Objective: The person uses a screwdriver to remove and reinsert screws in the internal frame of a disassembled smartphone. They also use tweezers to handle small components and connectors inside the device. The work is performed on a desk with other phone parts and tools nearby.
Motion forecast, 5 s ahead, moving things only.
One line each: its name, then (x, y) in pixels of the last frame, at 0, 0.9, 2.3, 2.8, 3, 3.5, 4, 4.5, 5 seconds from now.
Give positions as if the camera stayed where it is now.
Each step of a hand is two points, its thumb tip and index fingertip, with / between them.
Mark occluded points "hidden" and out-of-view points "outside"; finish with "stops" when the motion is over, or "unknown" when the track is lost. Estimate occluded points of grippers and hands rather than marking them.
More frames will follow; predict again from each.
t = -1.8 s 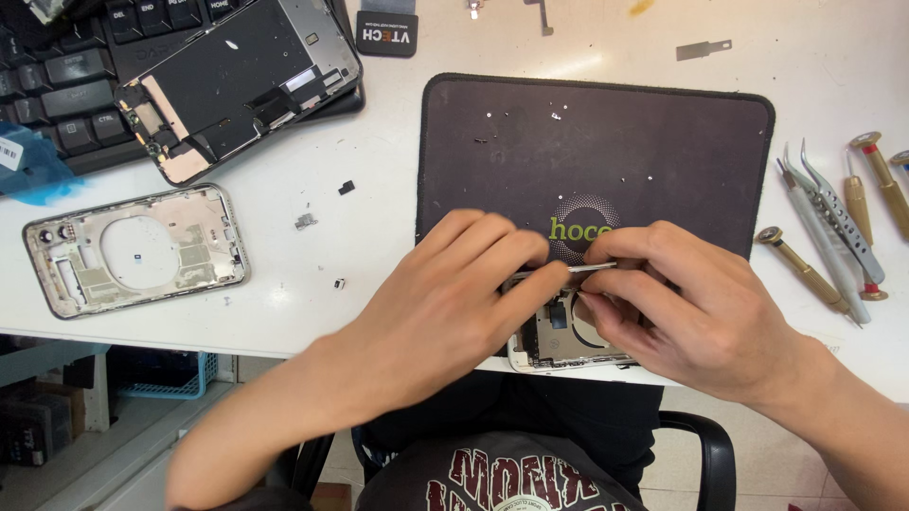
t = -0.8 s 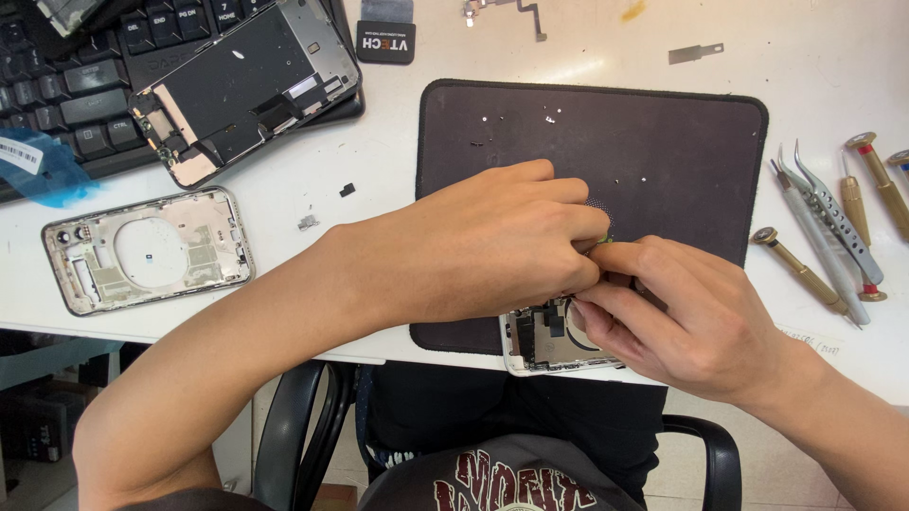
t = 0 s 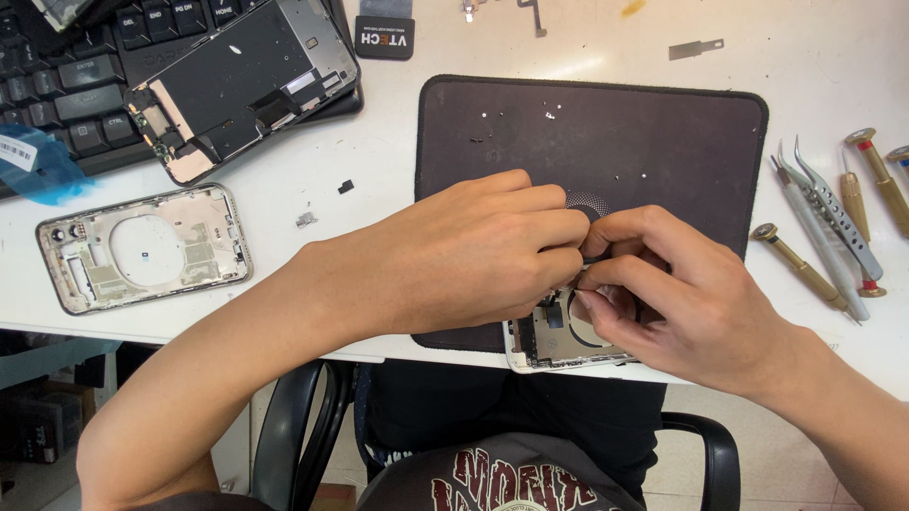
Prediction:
left hand: (539, 286)/(537, 282) (541, 386)/(535, 268) (535, 385)/(533, 306) (534, 384)/(545, 296) (536, 378)/(546, 294) (553, 353)/(551, 273) (556, 362)/(550, 280) (554, 363)/(544, 294) (535, 390)/(518, 261)
right hand: (584, 300)/(591, 283) (572, 298)/(582, 276) (564, 284)/(568, 268) (578, 291)/(579, 265) (585, 294)/(585, 262) (584, 293)/(587, 265) (571, 288)/(579, 265) stops

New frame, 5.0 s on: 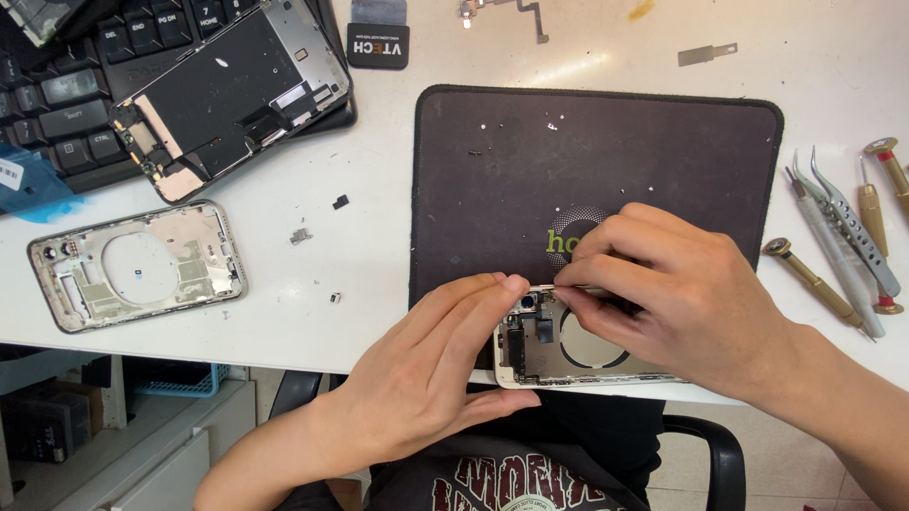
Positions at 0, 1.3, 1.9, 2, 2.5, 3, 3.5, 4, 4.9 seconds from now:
open white phone chassis with internal components: (591, 335) (611, 328) stops
brass precision screwdriver with dark cap: (815, 285) (815, 285) (815, 285) (815, 285) (806, 274) (829, 170) (731, 158) (717, 217) (711, 237)
left hand: (531, 409)/(510, 281) (526, 403)/(515, 292) (515, 286)/(517, 285) (511, 278)/(518, 274) (510, 308)/(484, 312) (526, 324)/(508, 334) (567, 292)/(562, 286) (601, 293)/(591, 256) (588, 289)/(585, 276)
right hand: (566, 300)/(572, 283) (837, 319)/(847, 305) (872, 300)/(895, 294) (898, 295)/outside (805, 295)/(833, 263) (876, 177)/(874, 173) (691, 171)/(801, 86) (681, 240)/(802, 133) (668, 261)/(784, 159)

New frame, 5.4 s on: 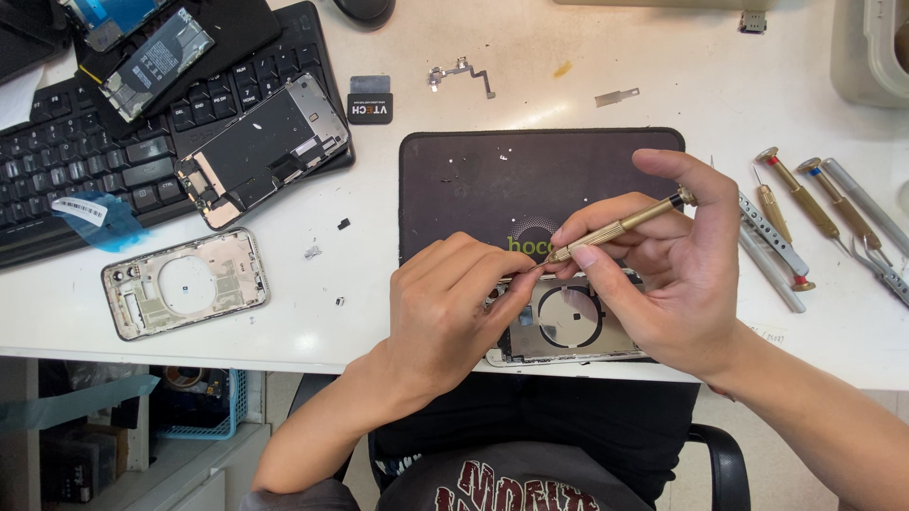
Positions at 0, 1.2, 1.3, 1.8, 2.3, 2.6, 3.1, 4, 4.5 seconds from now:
brass precision screwdriver with dark cap: (616, 227) (551, 340) (549, 339) (547, 338) (546, 340) (546, 351) (543, 358) (535, 350) (533, 353)
left hand: (535, 275)/(527, 267) (520, 376)/(499, 267) (520, 375)/(499, 269) (520, 378)/(499, 271) (520, 378)/(498, 276) (518, 376)/(497, 279) (518, 375)/(502, 281) (501, 381)/(517, 280) (503, 380)/(518, 283)
right hand: (588, 248)/(635, 160) (542, 338)/(552, 347) (540, 337)/(550, 346) (537, 341)/(545, 349) (537, 346)/(543, 343) (532, 352)/(532, 343) (520, 355)/(515, 345) (523, 363)/(522, 338) (525, 371)/(517, 346)

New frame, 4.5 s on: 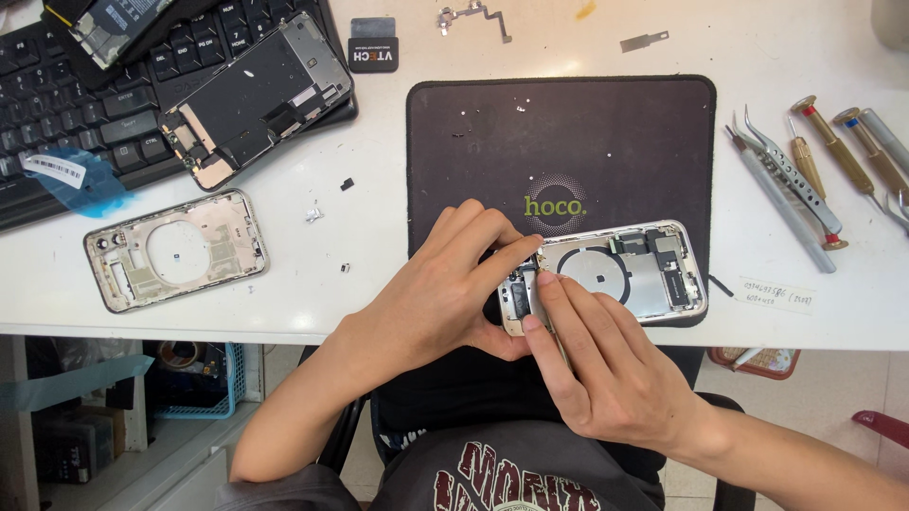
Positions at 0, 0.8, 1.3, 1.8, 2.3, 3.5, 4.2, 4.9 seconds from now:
brass precision screwdriver with dark cap: (551, 321) (551, 316) (549, 310) (549, 308) (545, 307) hidden (712, 161) (682, 214)
left hand: (519, 349)/(536, 247) (516, 352)/(537, 247) (524, 355)/(536, 247) (514, 353)/(535, 247) (521, 354)/(533, 248) (523, 357)/(531, 243) (548, 362)/(551, 244) (584, 259)/(578, 249)
right hand: (542, 340)/(539, 312) (535, 341)/(532, 312) (539, 332)/(540, 302) (540, 343)/(536, 307) (540, 340)/(542, 304) (598, 381)/(598, 336) (696, 159)/(737, 113) (669, 203)/(709, 139)

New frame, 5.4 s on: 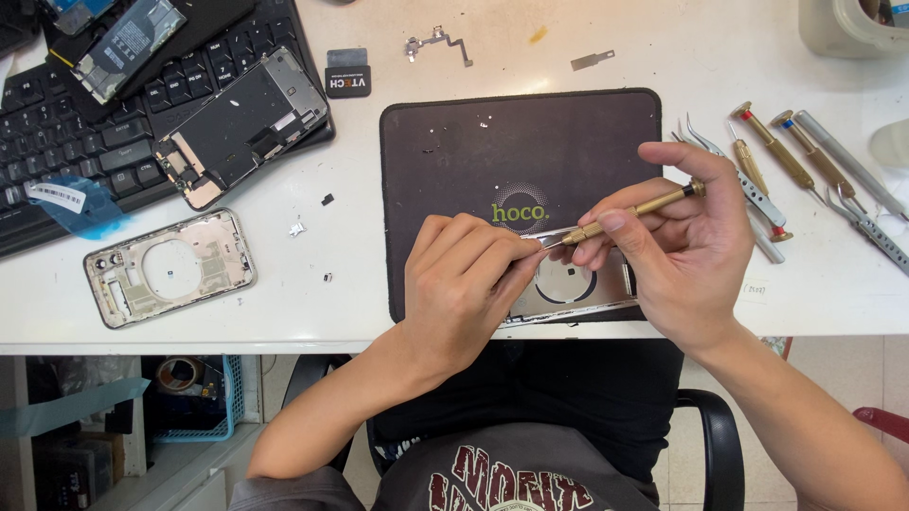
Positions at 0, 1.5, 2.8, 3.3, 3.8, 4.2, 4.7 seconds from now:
brass precision screwdriver with dark cap: (628, 214) (664, 276) (552, 300) (547, 292) (537, 290) stops
left hand: (540, 258)/(531, 253) (533, 335)/(518, 230) (532, 330)/(505, 241) (519, 330)/(507, 243) (518, 323)/(504, 241) (515, 326)/(505, 242) (515, 331)/(505, 244)
right hand: (613, 209)/(643, 148) (618, 265)/(637, 231) (559, 302)/(553, 301) (535, 309)/(536, 285) (543, 327)/(533, 285) stops

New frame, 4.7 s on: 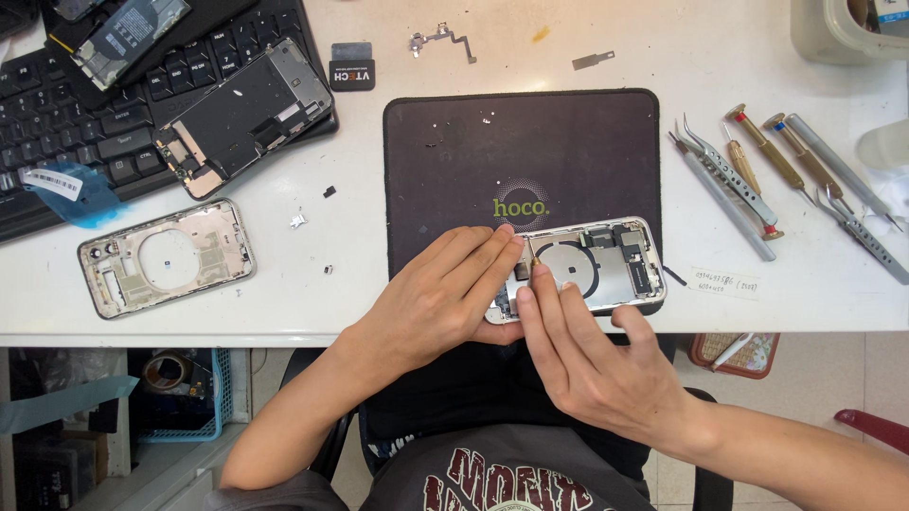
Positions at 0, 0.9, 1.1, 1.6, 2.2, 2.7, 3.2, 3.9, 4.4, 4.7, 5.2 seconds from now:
open white phone chassis with internal components: (572, 271) (572, 272) (571, 273) (570, 273) (560, 274) (570, 279) (569, 281) (566, 282) (571, 292) stops
brass precision screwdriver with dark cap: (543, 291) (546, 293) (543, 293) (542, 293) (641, 293) (766, 241) (759, 243) (757, 243) (608, 307) (578, 329) (570, 316)
left hand: (518, 327)/(510, 240) (520, 330)/(509, 244) (516, 329)/(507, 244) (522, 333)/(508, 244) (517, 340)/(509, 211) (518, 339)/(528, 235) (521, 343)/(520, 244) (522, 347)/(521, 249) (535, 358)/(517, 248) (539, 354)/(520, 251) (542, 354)/(519, 250)
right hand: (542, 328)/(535, 283) (543, 322)/(539, 284) (545, 325)/(538, 286) (543, 322)/(539, 286) (660, 320)/(657, 283) (816, 246)/(801, 211) (803, 245)/(792, 210) (807, 254)/(795, 225) (622, 340)/(637, 325) (579, 337)/(586, 332) (568, 327)/(567, 316)

